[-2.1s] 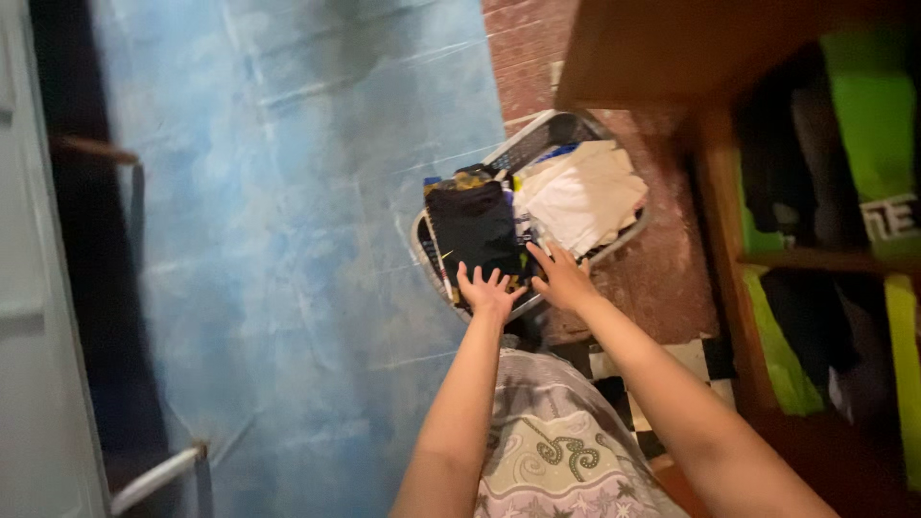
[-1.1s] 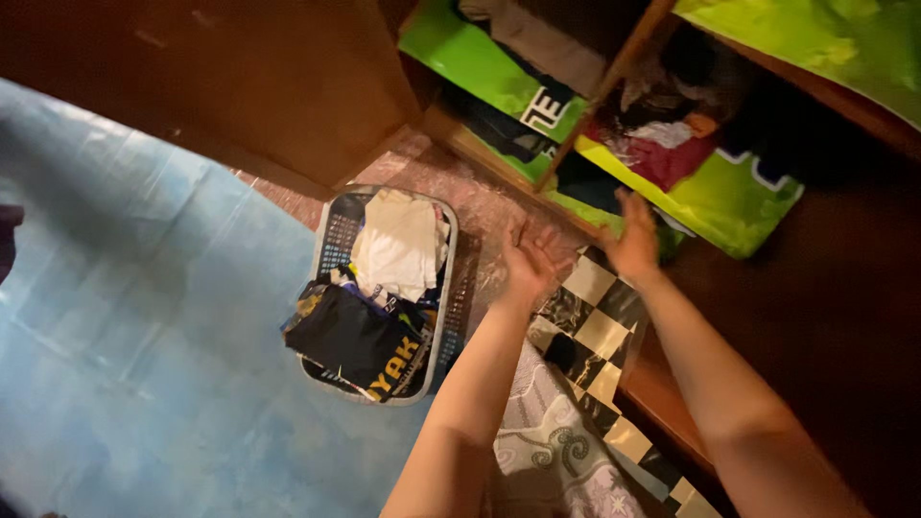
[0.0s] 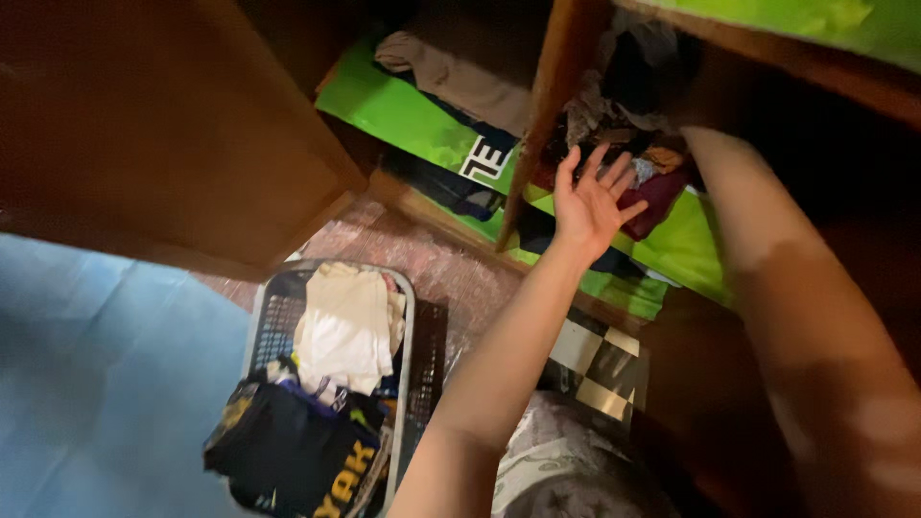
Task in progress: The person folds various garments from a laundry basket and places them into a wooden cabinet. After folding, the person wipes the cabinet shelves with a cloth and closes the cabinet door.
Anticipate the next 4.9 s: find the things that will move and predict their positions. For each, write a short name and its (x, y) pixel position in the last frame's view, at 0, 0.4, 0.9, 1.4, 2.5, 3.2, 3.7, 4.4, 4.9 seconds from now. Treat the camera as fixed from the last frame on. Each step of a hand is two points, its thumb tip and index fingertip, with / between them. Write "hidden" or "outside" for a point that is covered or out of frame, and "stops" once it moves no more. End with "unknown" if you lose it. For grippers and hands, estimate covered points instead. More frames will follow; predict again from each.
bundle of black and white-teal clothes: (640, 50) (642, 39) (639, 47) (626, 196) (290, 360) (297, 366) (308, 378) stops
left hand: (572, 152)/(606, 141) (578, 140)/(609, 129) (566, 144)/(598, 139) (518, 206)/(539, 200) (262, 443)/(280, 410) (268, 436)/(284, 412) (259, 417)/(293, 397) (370, 316)/(389, 300) (491, 273)/(498, 256)
right hand: (646, 68)/(665, 42) (644, 45)/(659, 10) (658, 60)/(669, 28) (595, 274)/(588, 241) (315, 475)/(252, 479) (350, 418)/(297, 428) (367, 433)/(324, 407) (451, 372)/(447, 322) (602, 297)/(633, 239)

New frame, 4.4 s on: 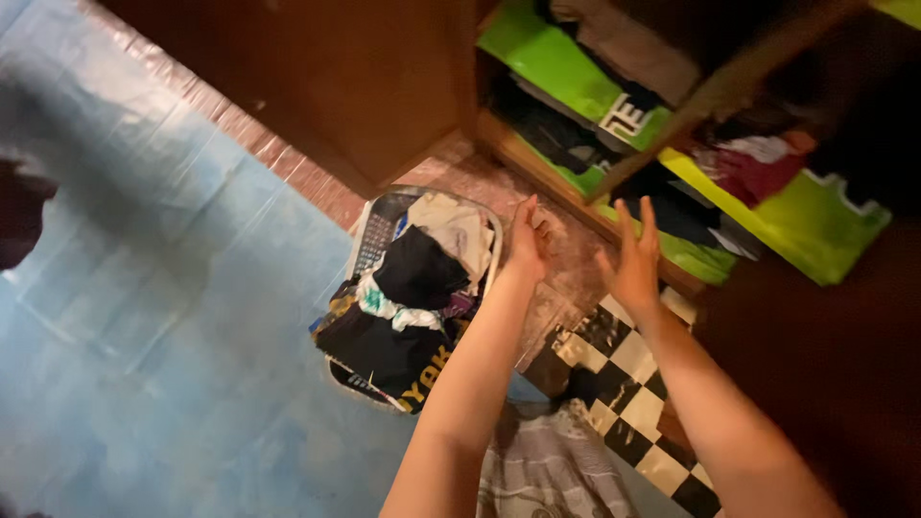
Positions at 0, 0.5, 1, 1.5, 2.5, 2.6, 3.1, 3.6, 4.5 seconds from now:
pile of mixed folded clothes: hidden (797, 63) (797, 63) (797, 63) (794, 43) (791, 46) (844, 87) (813, 139) (784, 182)
white garment with navy geometric border: hidden hidden hidden hidden hidden hidden hidden (797, 130) (797, 161)
left hand: (534, 200)/(533, 201) (648, 178)/(638, 177) (703, 130)/(684, 136) (725, 109)/(718, 118) (726, 117)/(735, 123) (723, 118)/(736, 123) (725, 135)/(732, 153) (672, 194)/(621, 195) (636, 245)/(632, 244)
right hand: (601, 252)/(619, 201) (748, 206)/(800, 152) (767, 136)/(817, 100) (799, 72)/(813, 65) (830, 50)/(838, 35) (836, 56)/(843, 42) (819, 157)/(824, 128) (797, 217)/(791, 181) (719, 250)/(773, 205)

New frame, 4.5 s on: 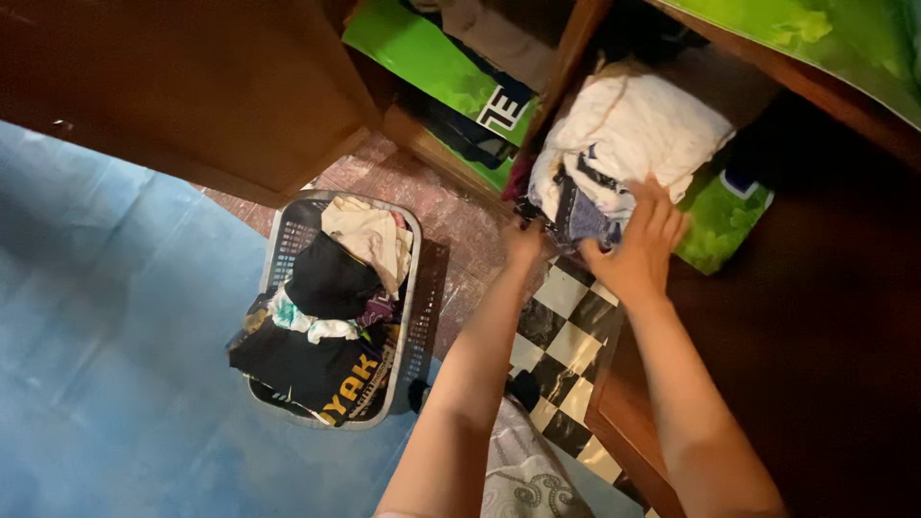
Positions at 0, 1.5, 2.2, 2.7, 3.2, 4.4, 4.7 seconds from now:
pile of mixed folded clothes: (626, 158) (588, 200) (594, 178) (571, 191) stops
white garment with navy geometric border: (655, 127) (656, 144) (643, 101) (677, 111) (634, 151) (634, 131) (556, 193)
left hand: (540, 218)/(538, 216) (522, 232)/(541, 235) (540, 190)/(564, 184) (523, 218)/(531, 222) (521, 222)/(525, 226) (514, 219)/(530, 207) unknown
right hand: (587, 232)/(634, 179) (647, 168)/(669, 142) (659, 137)/(665, 108) (700, 158)/(709, 128) (695, 162)/(727, 132) (718, 127)/(685, 95) (623, 208)/(597, 164)

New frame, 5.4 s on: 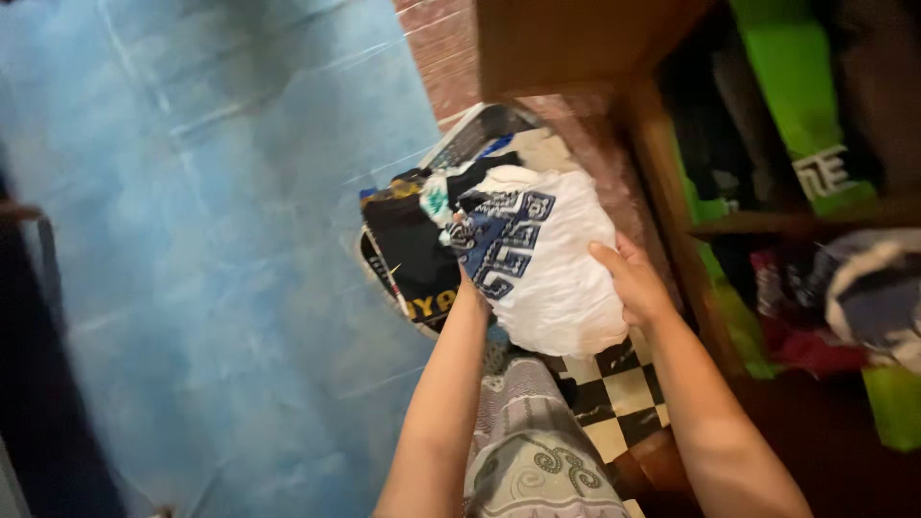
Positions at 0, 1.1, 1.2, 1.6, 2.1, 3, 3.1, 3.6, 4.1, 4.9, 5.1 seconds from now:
white garment with navy geometric border: (544, 259) (388, 244) (394, 244) (408, 227) (406, 234) (403, 257) stops
cream shirt with moon print and lettering: hidden hidden hidden hidden hidden (878, 289) (882, 280) (883, 264) (914, 260) (739, 311) (655, 290)
right hand: (592, 248)/(584, 232) (415, 213)/(429, 184) (419, 221)/(426, 204) (458, 220)/(476, 199) (522, 233)/(534, 213) (885, 337)/(920, 347) (898, 328)/(914, 335) outside outside (766, 379)/(763, 318) (692, 354)/(684, 301)

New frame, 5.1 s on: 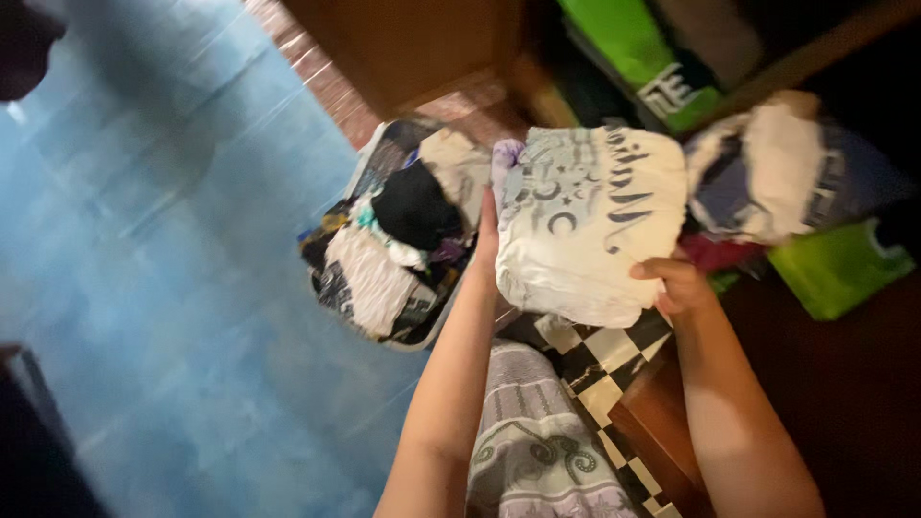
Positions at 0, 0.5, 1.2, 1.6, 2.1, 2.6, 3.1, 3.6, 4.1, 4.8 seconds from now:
cream shirt with moon print and lettering: (590, 223) (402, 253) (328, 269) (353, 296) stops
blue and white Greek-key garment: (813, 170) (813, 170) (813, 170) (813, 170) (813, 170) (813, 170) (787, 185) (798, 178) (821, 185) (528, 243)
left hand: (491, 191)/(538, 185) (385, 267)/(390, 261) (337, 305)/(317, 306) (363, 289)/(344, 289) (450, 244)/(429, 228) (648, 210)/(621, 175) (693, 229)/(660, 197) (662, 229)/(641, 201) (634, 206)/(630, 195) (465, 231)/(494, 231)
right hand: (640, 272)/(623, 225) (442, 266)/(442, 237) (380, 270)/(383, 230) (427, 262)/(433, 228) (529, 248)/(544, 218) (766, 272)/(794, 260) (801, 202)/(799, 200) (817, 172)/(800, 164) (869, 207)/(827, 175) (549, 252)/(536, 240)

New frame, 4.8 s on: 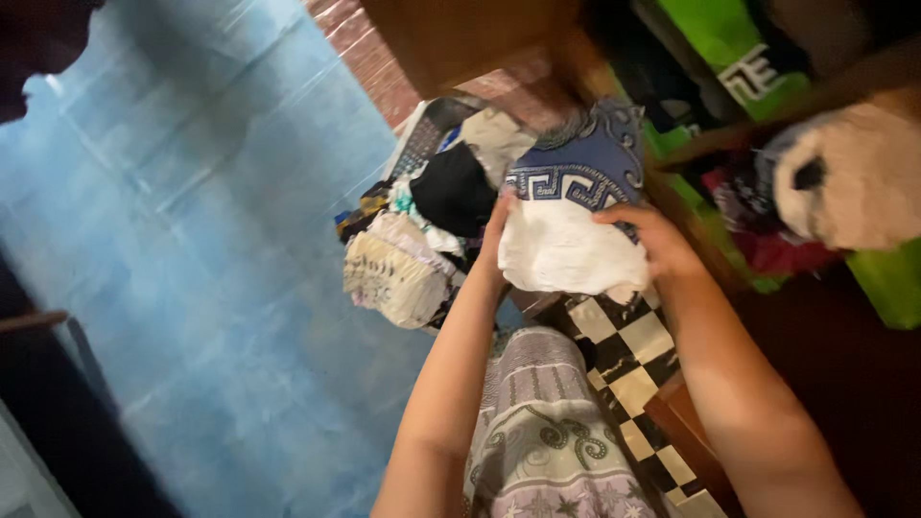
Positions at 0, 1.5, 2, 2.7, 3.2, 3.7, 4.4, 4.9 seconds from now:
blue and white Greek-key garment: (573, 209) (442, 200) (442, 200) (442, 200) (442, 200) (442, 200) (442, 200) hidden
peach textured garment: (863, 173) (863, 173) (863, 173) (853, 135) (907, 133) (852, 164) (545, 221) (470, 190)
left hand: (506, 195)/(536, 196) (530, 209)/(480, 192) (637, 207)/(610, 165) (707, 217)/(697, 179) (678, 214)/(683, 195) (637, 201)/(645, 200) (508, 232)/(510, 223) (440, 228)/(438, 212)
right hand: (599, 217)/(584, 205) (608, 208)/(619, 167) (801, 226)/(808, 221) (870, 160)/(868, 161) (881, 141)/outside (886, 204)/(891, 156) (581, 224)/(584, 185) (525, 207)/(532, 153)

